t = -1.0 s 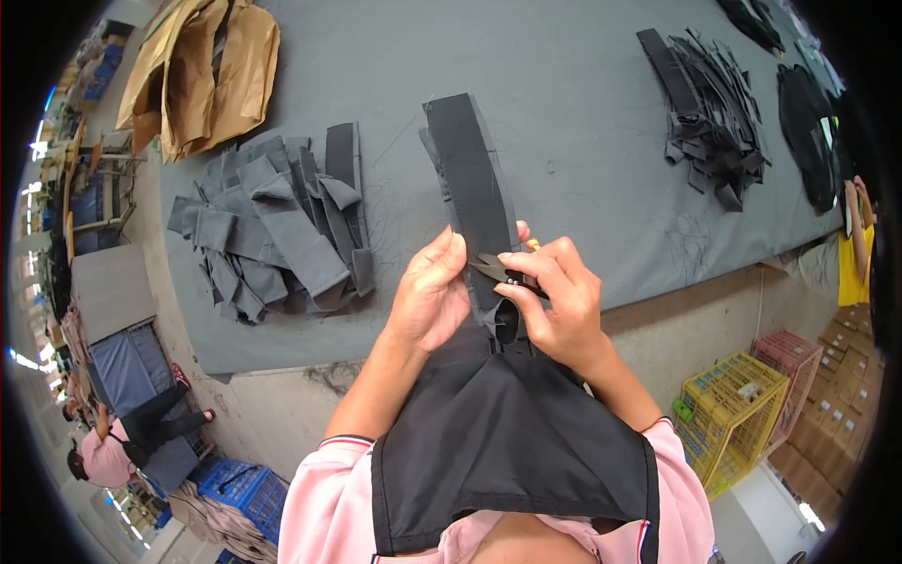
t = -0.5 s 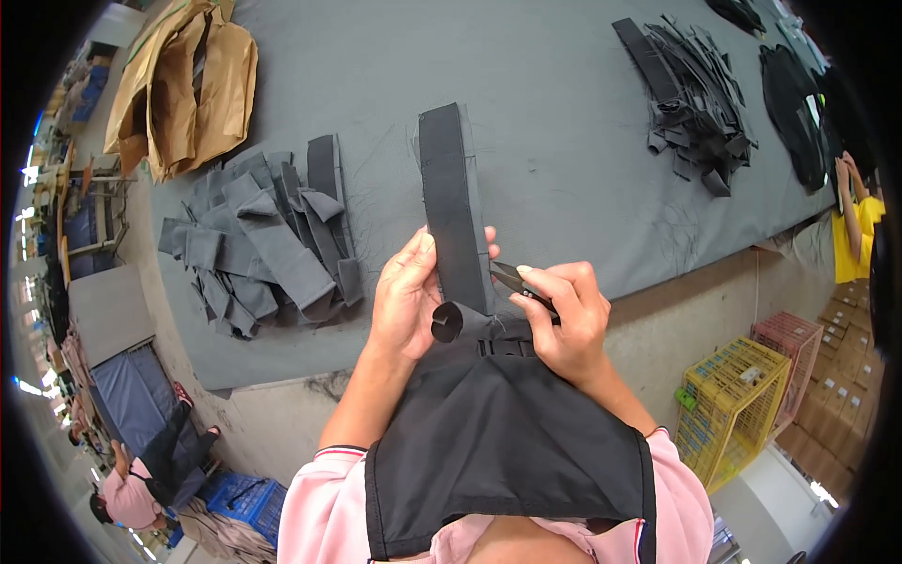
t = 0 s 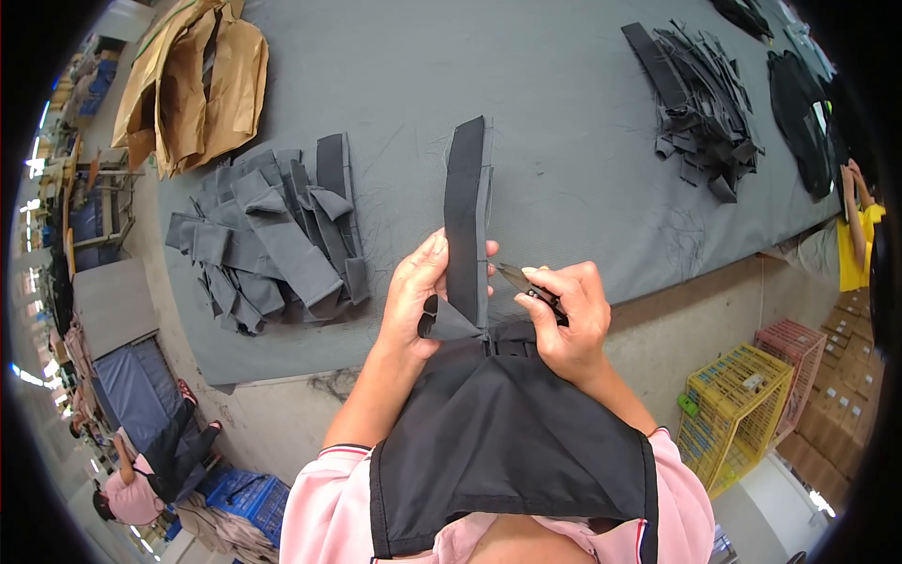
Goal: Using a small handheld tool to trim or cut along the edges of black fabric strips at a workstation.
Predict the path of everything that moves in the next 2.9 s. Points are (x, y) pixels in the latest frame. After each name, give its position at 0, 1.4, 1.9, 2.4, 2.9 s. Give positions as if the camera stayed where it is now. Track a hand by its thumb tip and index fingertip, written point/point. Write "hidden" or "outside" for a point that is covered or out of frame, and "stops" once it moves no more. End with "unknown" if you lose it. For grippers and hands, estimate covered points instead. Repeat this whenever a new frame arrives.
black and grey fabric strip: (465, 226) (481, 228) (473, 228) (483, 236) (498, 243)
black thread snips: (533, 289) (512, 296) (528, 301) (486, 293) (479, 301)
left hand: (439, 237)/(471, 228) (456, 242)/(470, 229) (445, 240)/(457, 224) (469, 261)/(513, 254) (479, 264)/(516, 261)
right hand: (520, 292)/(532, 270) (504, 307)/(516, 279) (520, 302)/(527, 282) (493, 298)/(499, 280) (487, 306)/(489, 290)

